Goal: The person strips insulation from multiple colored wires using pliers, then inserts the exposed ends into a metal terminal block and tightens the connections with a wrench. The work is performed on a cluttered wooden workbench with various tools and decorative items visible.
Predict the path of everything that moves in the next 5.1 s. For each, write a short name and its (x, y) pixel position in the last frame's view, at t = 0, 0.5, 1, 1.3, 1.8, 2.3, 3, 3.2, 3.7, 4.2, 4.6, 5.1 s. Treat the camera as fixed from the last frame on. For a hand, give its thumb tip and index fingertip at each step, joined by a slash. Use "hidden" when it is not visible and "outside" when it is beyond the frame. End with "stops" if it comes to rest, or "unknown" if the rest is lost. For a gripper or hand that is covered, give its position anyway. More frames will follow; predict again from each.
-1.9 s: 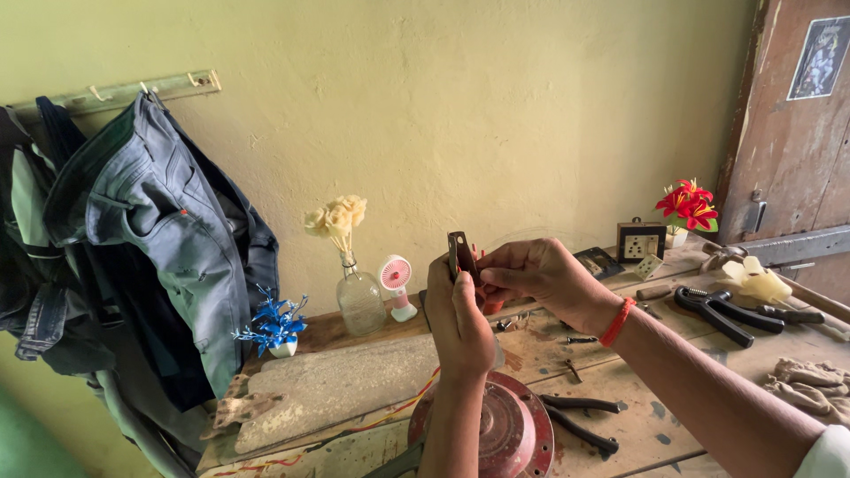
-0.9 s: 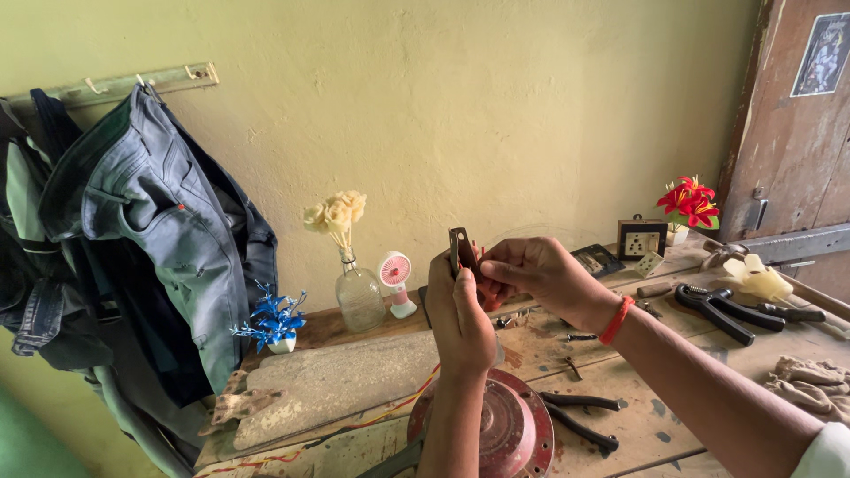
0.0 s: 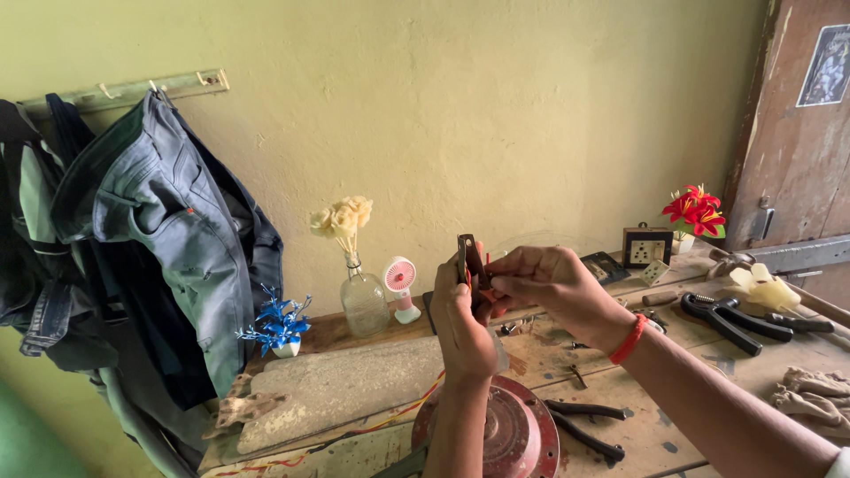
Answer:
right hand: (501, 279)/(487, 274) (497, 282)/(488, 267) (497, 281)/(485, 271) (494, 273)/(485, 281) (487, 259)/(481, 280) (497, 269)/(487, 276) (490, 267)/(483, 280) (494, 268)/(489, 280) (495, 272)/(483, 278) (490, 272)/(478, 287) (495, 274)/(487, 282) (487, 273)/(481, 284)

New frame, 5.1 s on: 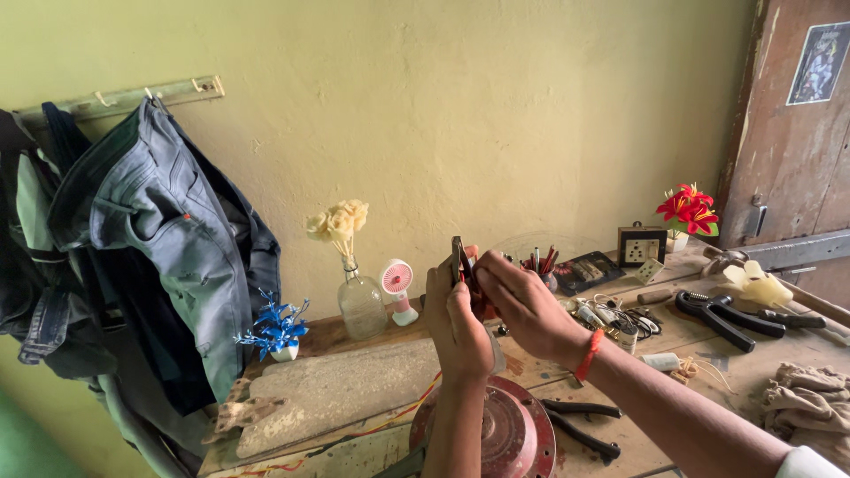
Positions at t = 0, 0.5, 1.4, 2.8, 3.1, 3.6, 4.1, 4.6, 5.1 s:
left hand: (455, 284)/(471, 253) (456, 286)/(471, 253) (457, 289)/(470, 255) (463, 270)/(455, 260) (462, 277)/(457, 263) (456, 297)/(458, 267) (470, 277)/(455, 249) (482, 266)/(464, 265) (484, 264)/(465, 263)
right hand: (482, 275)/(477, 285) (482, 268)/(476, 286) (479, 282)/(480, 286) (477, 290)/(465, 269) (477, 290)/(464, 269) (478, 292)/(465, 267) (477, 292)/(468, 267) (485, 287)/(473, 271) (483, 289)/(480, 272)

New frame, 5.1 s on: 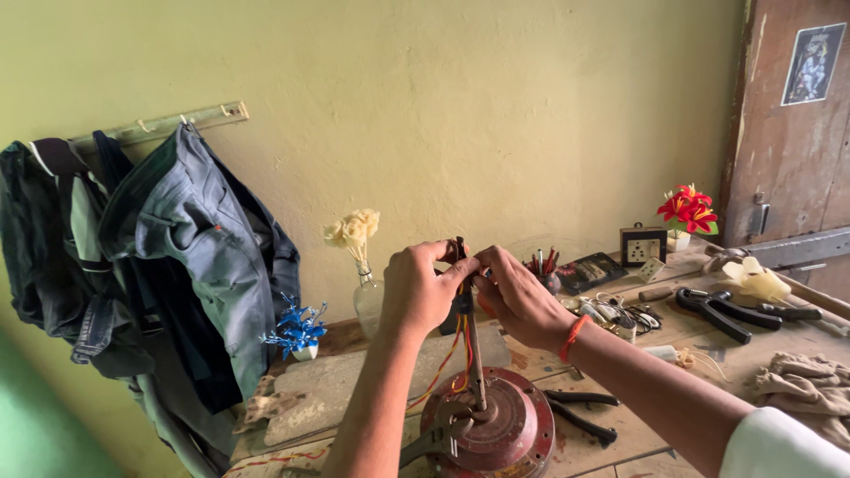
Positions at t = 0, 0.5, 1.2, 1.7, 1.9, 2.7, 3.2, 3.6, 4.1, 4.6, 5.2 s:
adjustable wrench: (429, 443) (429, 443) (429, 443) (429, 443) (429, 443) (429, 443) (429, 443) (424, 442) (428, 430) (397, 361) (389, 337)
left hand: (477, 257)/(462, 257) (477, 257)/(461, 257) (473, 260)/(463, 249) (472, 253)/(458, 253) (472, 254)/(456, 259) (474, 256)/(460, 262) (441, 295)/(433, 287) (442, 452)/(422, 417) (446, 449)/(422, 417) (433, 362)/(415, 333) (435, 338)/(408, 306)
right hand: (479, 280)/(476, 265) (481, 282)/(477, 273) (481, 266)/(464, 268) (481, 271)/(482, 270) (477, 272)/(476, 269) (478, 271)/(474, 274) (466, 266)/(457, 253) (459, 259)/(450, 245) (459, 252)/(452, 241) (465, 263)/(455, 253) (464, 264)/(455, 254)

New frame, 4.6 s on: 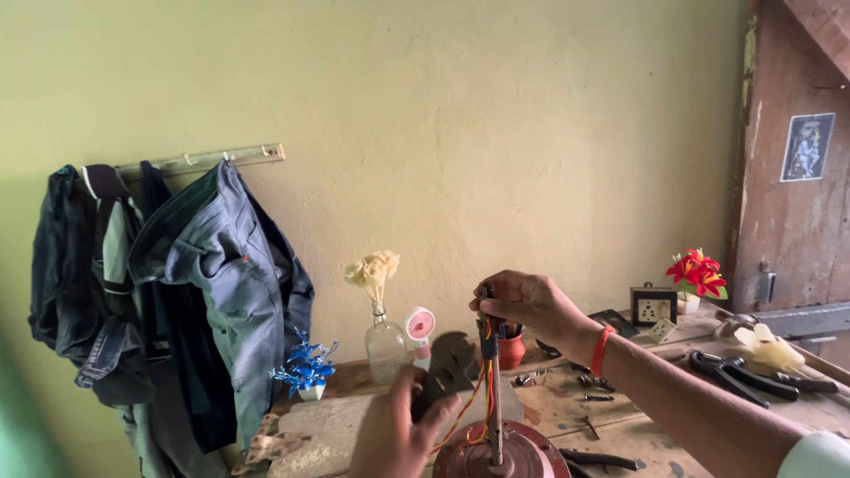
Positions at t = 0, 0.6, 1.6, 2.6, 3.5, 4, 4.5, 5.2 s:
adjustable wrench: (425, 393) (420, 367) (447, 333) (443, 331) (444, 330) (450, 327) (465, 329) (481, 328)
metal fan rod with bracket: (486, 323) (487, 321) (480, 313) (479, 310) (477, 305) (479, 304) stops
left hand: (452, 400)/(434, 370) (456, 375)/(429, 342) (452, 330)/(460, 335) (453, 333)/(452, 342) (456, 332)/(478, 344) (454, 326)/(477, 342) (492, 336)/(477, 341) (503, 341)/(484, 329)

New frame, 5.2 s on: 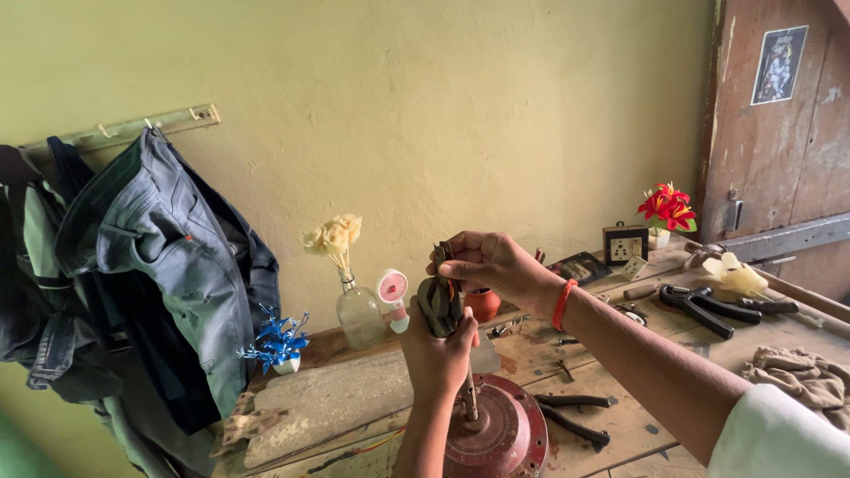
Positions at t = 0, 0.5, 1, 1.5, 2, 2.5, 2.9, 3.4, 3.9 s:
black-handled pliers: (563, 412) (563, 412) (561, 413) (540, 383) (512, 300) (490, 309) (483, 311) stops
right hand: (444, 267)/(436, 256) (486, 286)/(482, 291) (559, 428)/(561, 408) (548, 394)/(565, 389) (530, 333)/(515, 304) (526, 359)/(507, 297) (508, 362)/(495, 298) (499, 354)/(484, 292) (499, 351)/(480, 292)

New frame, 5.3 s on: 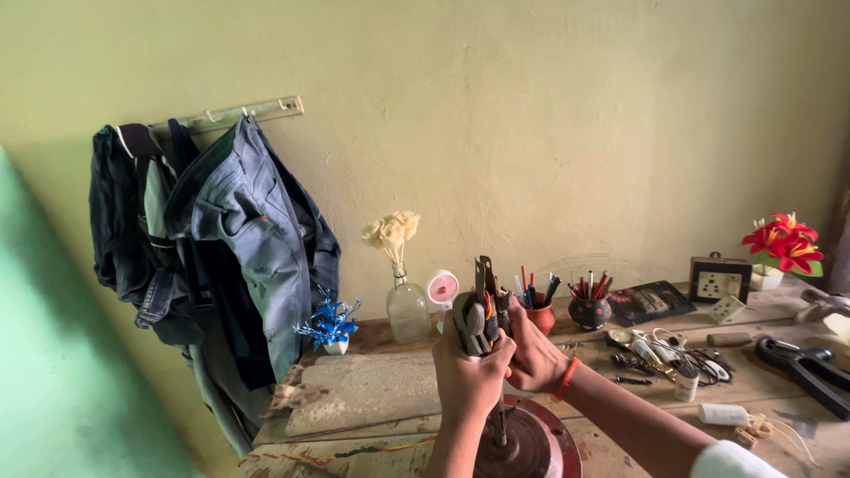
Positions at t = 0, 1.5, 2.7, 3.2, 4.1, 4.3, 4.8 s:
black-handled pliers: (505, 305) (526, 343) (522, 297) (525, 348) (527, 317) (527, 342) (519, 353)
left hand: (507, 335)/(489, 316) (494, 339)/(476, 332) (489, 335)/(473, 318) stops
right hand: (498, 364)/(509, 291) (541, 368)/(531, 327) (529, 283)/(529, 334) (541, 376)/(523, 365) (547, 318)/(552, 338) (539, 364)/(535, 384) (530, 379)/(511, 372)

